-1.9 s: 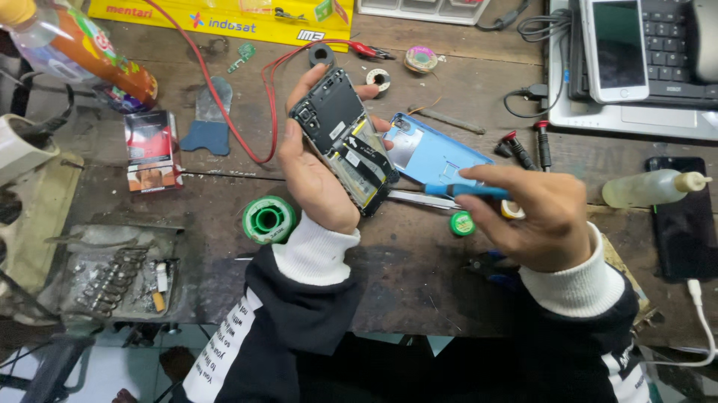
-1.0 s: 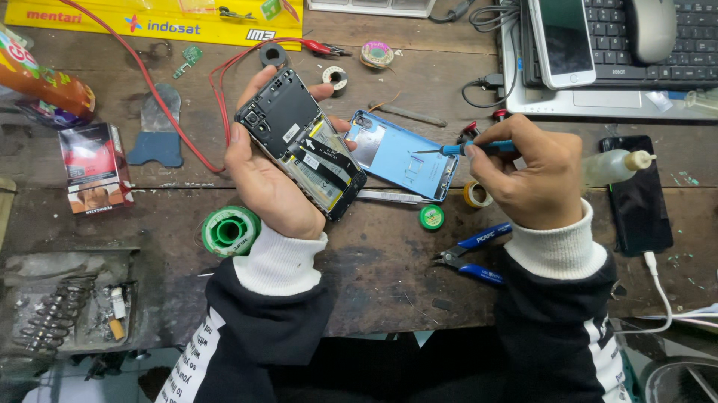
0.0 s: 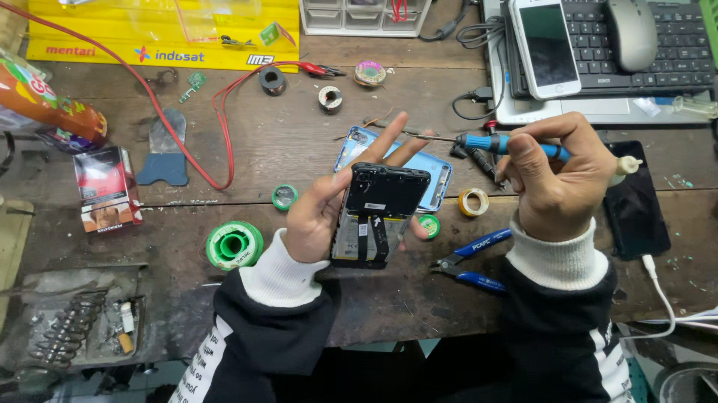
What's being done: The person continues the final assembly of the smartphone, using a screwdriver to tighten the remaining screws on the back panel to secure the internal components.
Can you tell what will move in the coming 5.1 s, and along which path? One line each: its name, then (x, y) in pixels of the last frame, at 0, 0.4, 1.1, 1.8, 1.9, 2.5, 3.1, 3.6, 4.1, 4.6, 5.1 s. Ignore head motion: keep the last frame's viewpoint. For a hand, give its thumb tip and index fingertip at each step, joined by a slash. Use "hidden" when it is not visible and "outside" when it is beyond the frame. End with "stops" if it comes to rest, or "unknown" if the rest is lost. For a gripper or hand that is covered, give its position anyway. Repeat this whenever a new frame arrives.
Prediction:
opened black smartphone: (376, 215) (375, 214) (372, 208) (318, 166) (304, 163) (303, 163) (303, 163) (297, 160) stops
blue-handled screwdriver: (498, 143) (497, 143) (489, 149) (515, 155) (483, 182) (443, 196) (437, 199) (420, 196) stops
left hand: (353, 172)/(405, 120) (345, 171)/(410, 126) (347, 165)/(405, 128) (260, 132)/(296, 80) (238, 134)/(274, 82) (236, 138)/(275, 85) (238, 138)/(275, 85) (238, 139)/(267, 83) stops
right hand: (515, 132)/(522, 142) (514, 131)/(522, 141) (495, 148)/(516, 145) (535, 157)/(547, 147) (508, 188)/(517, 172) (455, 198)/(470, 191) (447, 201)/(460, 198) (425, 201)/(435, 190) (434, 202)/(422, 182) (423, 200)/(427, 178) (425, 196)/(433, 193)

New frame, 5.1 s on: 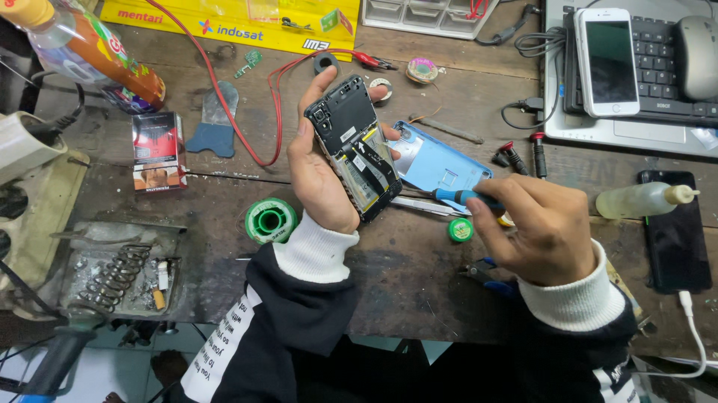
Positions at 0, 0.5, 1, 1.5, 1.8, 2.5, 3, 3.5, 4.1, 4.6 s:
opened black smartphone: (353, 147) (352, 147) (352, 147) (353, 148) (353, 149) (352, 149) (355, 150) (420, 210) (417, 204) (415, 204)
blue-handled screwdriver: (468, 197) (467, 197) (466, 198) (467, 199) (469, 198) (515, 179) (519, 174) (545, 156) (540, 158) (537, 155)
left hand: (305, 121)/(335, 70) (303, 121)/(333, 71) (302, 122)/(330, 71) (304, 123)/(331, 72) (304, 123)/(332, 73) (300, 121)/(331, 73) (304, 121)/(335, 70) (399, 168)/(445, 101) (391, 160)/(456, 110) (389, 154)/(450, 103)
right hand: (472, 198)/(481, 196) (466, 201)/(476, 193) (463, 205)/(473, 194) (459, 207)/(468, 192) (462, 203)/(476, 192) (507, 177)/(516, 173) (512, 174)/(521, 170) (551, 167)/(568, 154) (545, 166)/(559, 156) (538, 163)/(546, 159)

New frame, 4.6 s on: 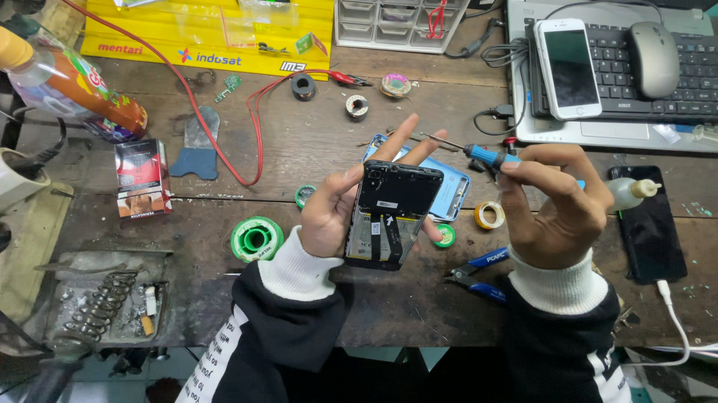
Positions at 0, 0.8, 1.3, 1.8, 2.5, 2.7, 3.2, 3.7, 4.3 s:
opened black smartphone: (392, 215) (390, 211) (390, 211) (391, 209) (317, 162) stops
blue-handled screwdriver: (503, 161) (503, 163) (502, 164) (512, 156) (438, 212) (432, 218) (425, 221) stops
left hand: (361, 170)/(418, 118) (356, 167)/(424, 126) (359, 167)/(426, 130) (366, 166)/(386, 97) (256, 150)/(263, 90) (256, 150)/(260, 91) (257, 157)/(255, 99) stops
right hand: (505, 168)/(511, 165) (507, 169)/(515, 166) (504, 168)/(513, 161) (525, 163)/(535, 150) (451, 218)/(453, 212) (447, 224)/(445, 216) (436, 233)/(439, 219) stops

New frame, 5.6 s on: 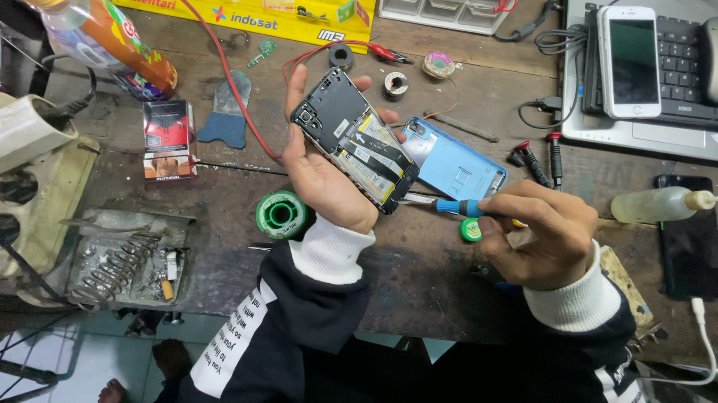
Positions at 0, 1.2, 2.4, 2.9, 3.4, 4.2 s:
opened black smartphone: (357, 140) (387, 154) (365, 141) (371, 144) (384, 151) (418, 189)
blue-handled screwdriver: (467, 207) (438, 254) (538, 194) (538, 188) (529, 195) (556, 182)
left hand: (295, 127)/(303, 66) (327, 126)/(352, 78) (309, 121)/(329, 67) (320, 115)/(348, 66) (337, 113)/(370, 67) (400, 129)/(456, 108)
right hand: (479, 216)/(486, 207) (431, 224)/(413, 217) (530, 192)/(533, 186) (529, 185)/(528, 176) (521, 193)/(522, 186) (544, 177)/(551, 171)

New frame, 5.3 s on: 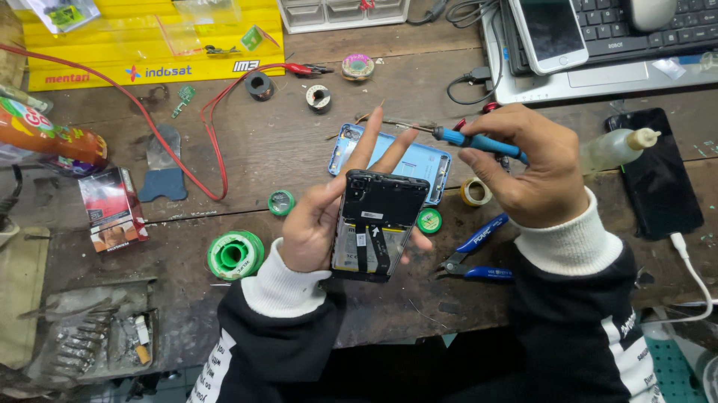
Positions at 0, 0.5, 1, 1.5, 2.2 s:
opened black smartphone: (377, 224) (372, 216) (368, 212) (373, 208) (365, 211)
left hand: (347, 177)/(379, 111) (340, 172)/(380, 114) (334, 170)/(385, 115) (350, 178)/(389, 125) (325, 177)/(390, 125)
right hand: (459, 150)/(468, 132) (455, 148)/(460, 132) (452, 150)/(459, 133) (465, 150)/(460, 136) (475, 147)/(476, 133)

